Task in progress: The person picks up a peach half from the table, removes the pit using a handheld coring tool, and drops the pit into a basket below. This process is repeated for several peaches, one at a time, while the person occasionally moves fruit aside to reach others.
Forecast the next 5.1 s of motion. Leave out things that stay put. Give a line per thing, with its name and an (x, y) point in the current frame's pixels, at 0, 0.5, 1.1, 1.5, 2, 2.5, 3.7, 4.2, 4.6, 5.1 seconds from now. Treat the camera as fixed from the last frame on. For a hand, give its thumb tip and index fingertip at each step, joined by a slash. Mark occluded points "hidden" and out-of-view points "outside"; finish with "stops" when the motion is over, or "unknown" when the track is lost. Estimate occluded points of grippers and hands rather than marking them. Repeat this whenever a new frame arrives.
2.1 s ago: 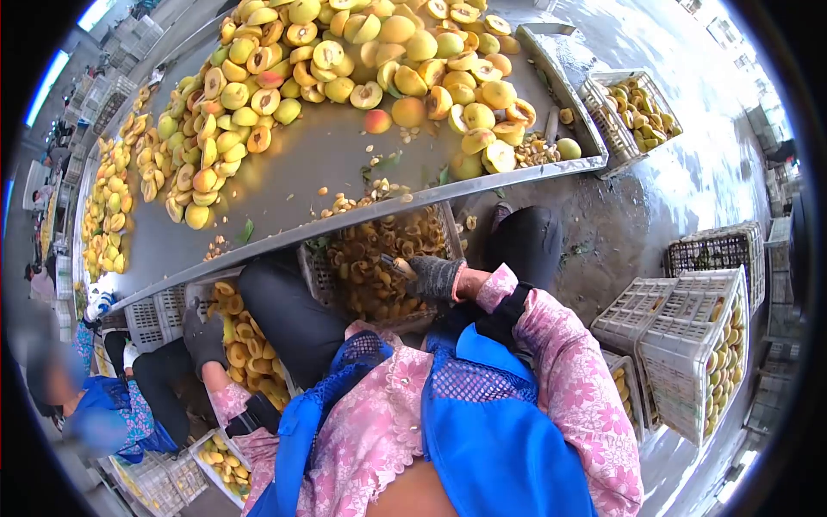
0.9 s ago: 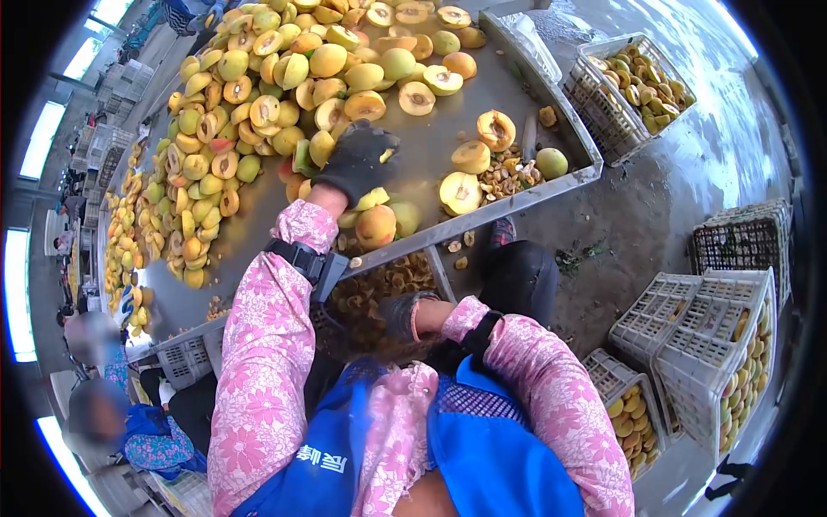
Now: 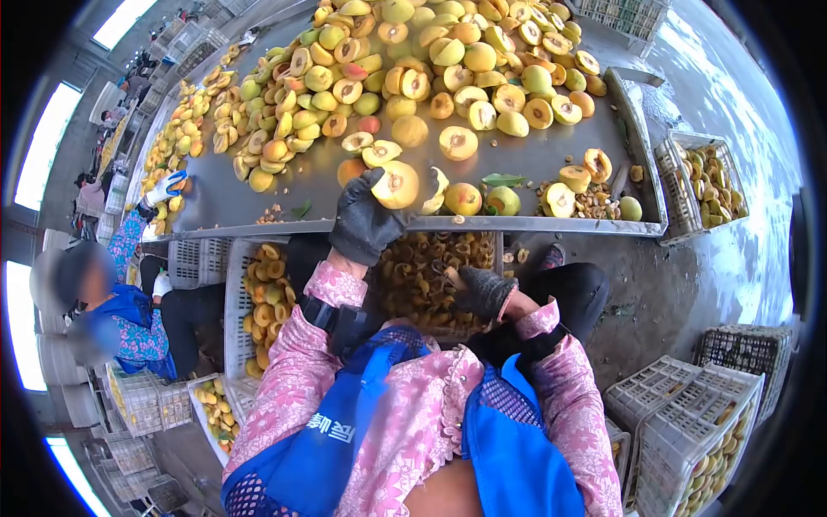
wooden-handled coring tool: (451, 275) (443, 258) (431, 283) (421, 285) (416, 282) (413, 292) (409, 291) (404, 291) (425, 301) (437, 282)
yellow peach half: (395, 185) (412, 257) (397, 266) (400, 270) (397, 270) (404, 278) (419, 271) (381, 272) hidden hidden
left hand: (375, 172)/(405, 158) (411, 254)/(423, 216) (390, 247)/(410, 236) (393, 253)/(416, 240) (383, 242)/(407, 235) (399, 252)/(423, 248) (400, 253)/(419, 249) (367, 248)/(383, 239) (256, 274)/(255, 271) (388, 151)/(368, 139)
right hand: (455, 297)/(460, 281) (423, 281)/(425, 272) (417, 304)/(432, 287) (416, 313)/(425, 294) (413, 310)/(419, 293) (410, 326)/(410, 288) (404, 334)/(402, 321) (400, 315)/(397, 309) (426, 318)/(426, 303) (429, 298)/(441, 292)

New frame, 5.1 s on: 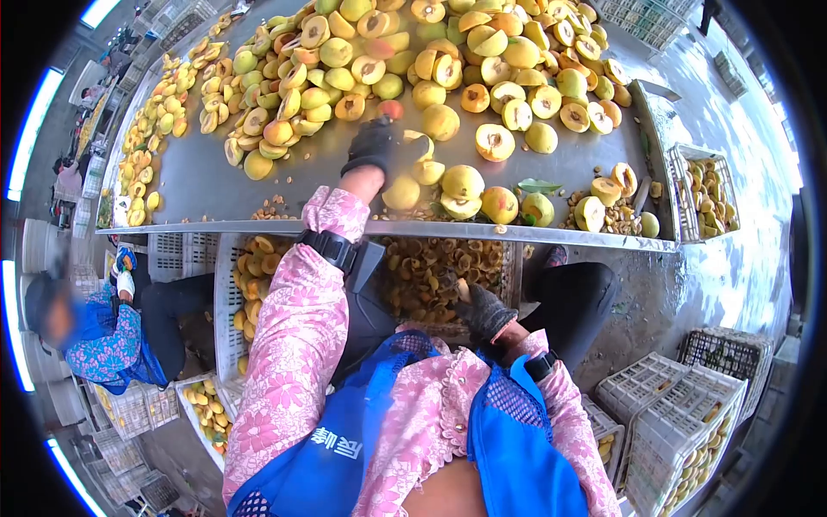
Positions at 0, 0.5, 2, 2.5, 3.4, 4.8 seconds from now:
wooden-handled coring tool: (463, 288) (493, 274) (495, 258) (468, 281) (457, 290) (438, 303)
large yellow peach half: (416, 143) (431, 159) (459, 258) (445, 270) (447, 276) (440, 280)
left hand: (424, 146)/(397, 128) (435, 158)/(414, 126) (434, 231)/(465, 212) (426, 236)/(456, 225) (449, 266)/(453, 249) (434, 270)/(439, 256)
right hand: (456, 305)/(466, 298) (480, 294)/(482, 284) (471, 276)/(467, 257) (463, 309)/(477, 297) (452, 321)/(462, 302) (435, 335)/(434, 332)

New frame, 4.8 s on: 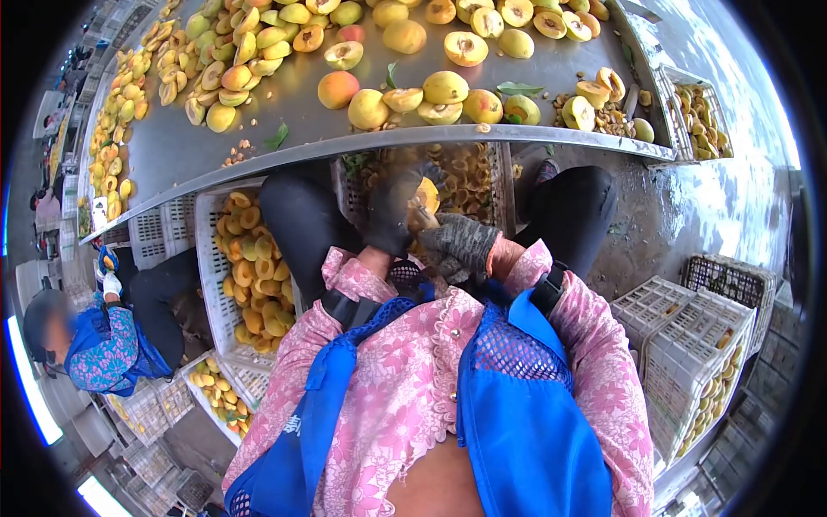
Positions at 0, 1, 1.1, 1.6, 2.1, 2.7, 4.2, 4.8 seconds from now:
wooden-handled coring tool: (425, 217) (421, 211) (419, 212) hidden hidden (444, 188) (423, 216) (424, 219)
large yellow peach half: (425, 195) (413, 190) (411, 192) (302, 202) hidden hidden hidden hidden
orange-blushed peach half: (337, 89) (337, 89) (337, 89) (337, 89) (337, 89) (326, 121) (406, 199) (416, 198)
left hand: (417, 185)/(420, 170) (399, 171)/(411, 166) (397, 172)/(408, 169) (274, 177)/(298, 157) (287, 106)/(277, 102) (310, 106)/(334, 90) (426, 189)/(435, 171) (415, 185)/(426, 167)
right hand: (427, 254)/(426, 251) (413, 232)/(416, 234) (412, 233)/(419, 227) (451, 237)/(451, 230) (448, 232)/(454, 225) (440, 214)/(444, 203) (423, 252)/(420, 225) (429, 263)/(426, 250)

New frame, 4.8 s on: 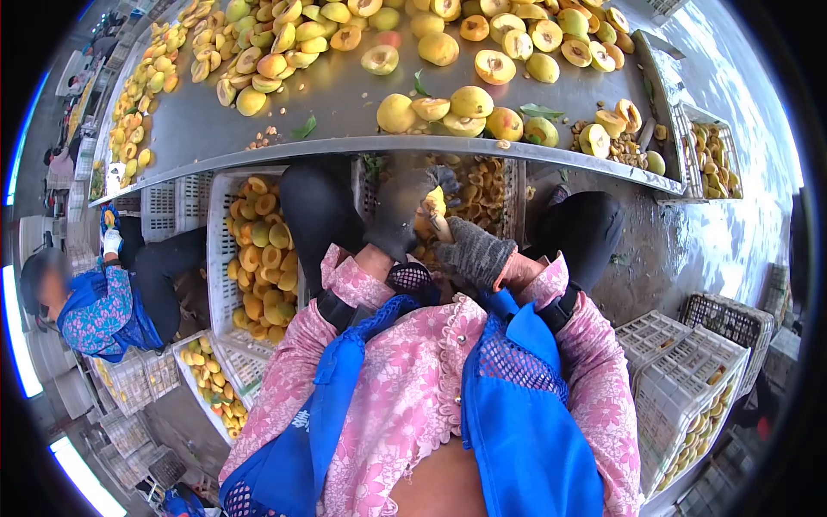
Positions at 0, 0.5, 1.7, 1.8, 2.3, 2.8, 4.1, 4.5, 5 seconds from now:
wooden-handled coring tool: (438, 224) (437, 225) (428, 207) (428, 208) (441, 213) (455, 207) (471, 186) (444, 194) (441, 197)
orange-blushed peach half: (433, 203) (435, 204) (426, 186) (425, 189) (294, 207) hidden hidden hidden hidden
round yellow peach half: (397, 114) (397, 114) (397, 114) (397, 114) (397, 114) (397, 114) (395, 158) (411, 180) (420, 189)
left hand: (433, 190)/(445, 175) (427, 185)/(438, 179) (422, 185)/(427, 173) (420, 186)/(428, 174) (262, 192)/(284, 169) (330, 114)/(322, 100) (411, 151)/(420, 126) (424, 172)/(428, 146) (433, 172)/(440, 169)
right hand: (438, 266)/(437, 253) (436, 261)/(427, 246) (430, 228)/(422, 233) (432, 228)/(422, 233) (439, 236)/(434, 238) (445, 228)/(450, 230) (461, 212)/(459, 206) (440, 223)/(453, 208) (433, 228)/(440, 208)

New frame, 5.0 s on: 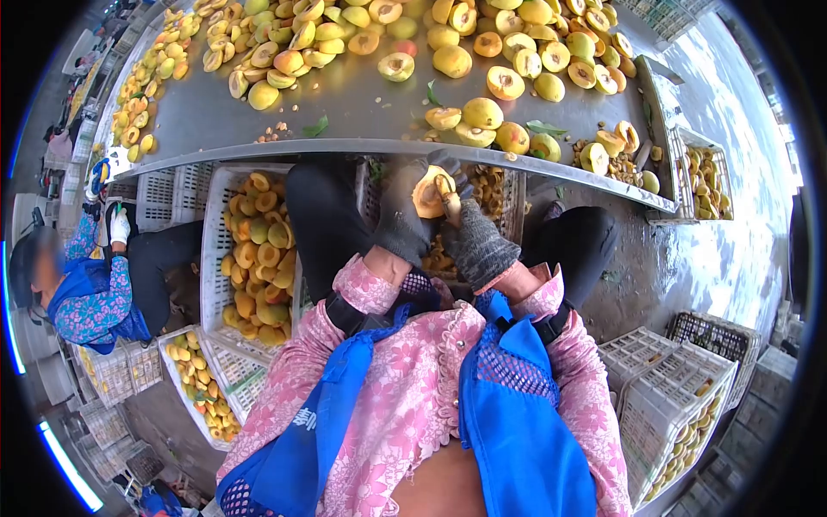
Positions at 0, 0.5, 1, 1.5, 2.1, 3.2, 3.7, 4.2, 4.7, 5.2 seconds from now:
wooden-handled coring tool: (450, 203) (438, 225) (430, 227) (430, 232) (427, 228) (449, 231) (464, 218) (465, 181) (465, 192) (457, 198)
round yellow peach half: (432, 193) (428, 211) (426, 212) (428, 216) (428, 210) hidden hidden hidden hidden hidden
greenish peach half: (395, 66) (395, 66) (395, 66) (395, 66) (395, 66) (395, 66) (412, 63) (431, 138) (441, 177) (444, 184)
left hand: (446, 177)/(453, 175) (447, 205)/(441, 204) (419, 202)/(421, 192) (432, 214)/(434, 203) (430, 210)/(430, 201) (231, 196)/(225, 190) (423, 71)/(413, 60) (445, 123)/(462, 109) (429, 148)/(455, 137) (436, 161)/(450, 150)
right hand: (440, 232)/(449, 213) (431, 256)/(438, 237) (426, 256)/(435, 240) (438, 270)/(434, 265) (428, 266)/(428, 259) (448, 250)/(455, 246) (459, 235)/(466, 228) (457, 209)/(462, 191) (458, 224)/(470, 204) (447, 223)/(453, 203)

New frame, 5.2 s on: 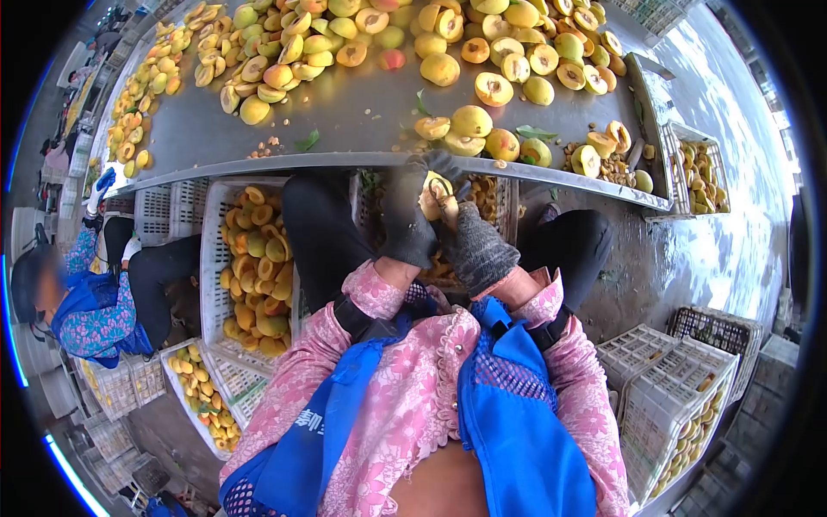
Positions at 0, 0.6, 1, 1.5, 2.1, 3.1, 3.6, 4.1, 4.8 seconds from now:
wooden-handled coring tool: (447, 208) (441, 229) (438, 233) (433, 237) (425, 230) (463, 230) (474, 229) (503, 173) (476, 187)
greenish peach half: (434, 195) (437, 211) (434, 214) (431, 221) (428, 212) hidden hidden hidden hidden
small yellow peach half: (432, 128) (432, 128) (432, 128) (432, 128) (432, 128) (432, 128) (443, 127) (456, 181) (451, 221)
left hand: (425, 173)/(439, 161) (440, 200)/(448, 191) (425, 192)/(437, 187) (432, 213)/(434, 203) (425, 193)/(438, 186) (260, 190)/(257, 180) (456, 133)/(445, 116) (473, 201)/(480, 168) (482, 229)/(475, 181)
right hand: (439, 234)/(444, 214) (435, 260)/(445, 239) (433, 261)/(441, 245) (438, 277)/(436, 267) (419, 263)/(419, 258) (453, 252)/(458, 254) (467, 245)/(468, 249) (485, 200)/(493, 172) (461, 208)/(466, 198)

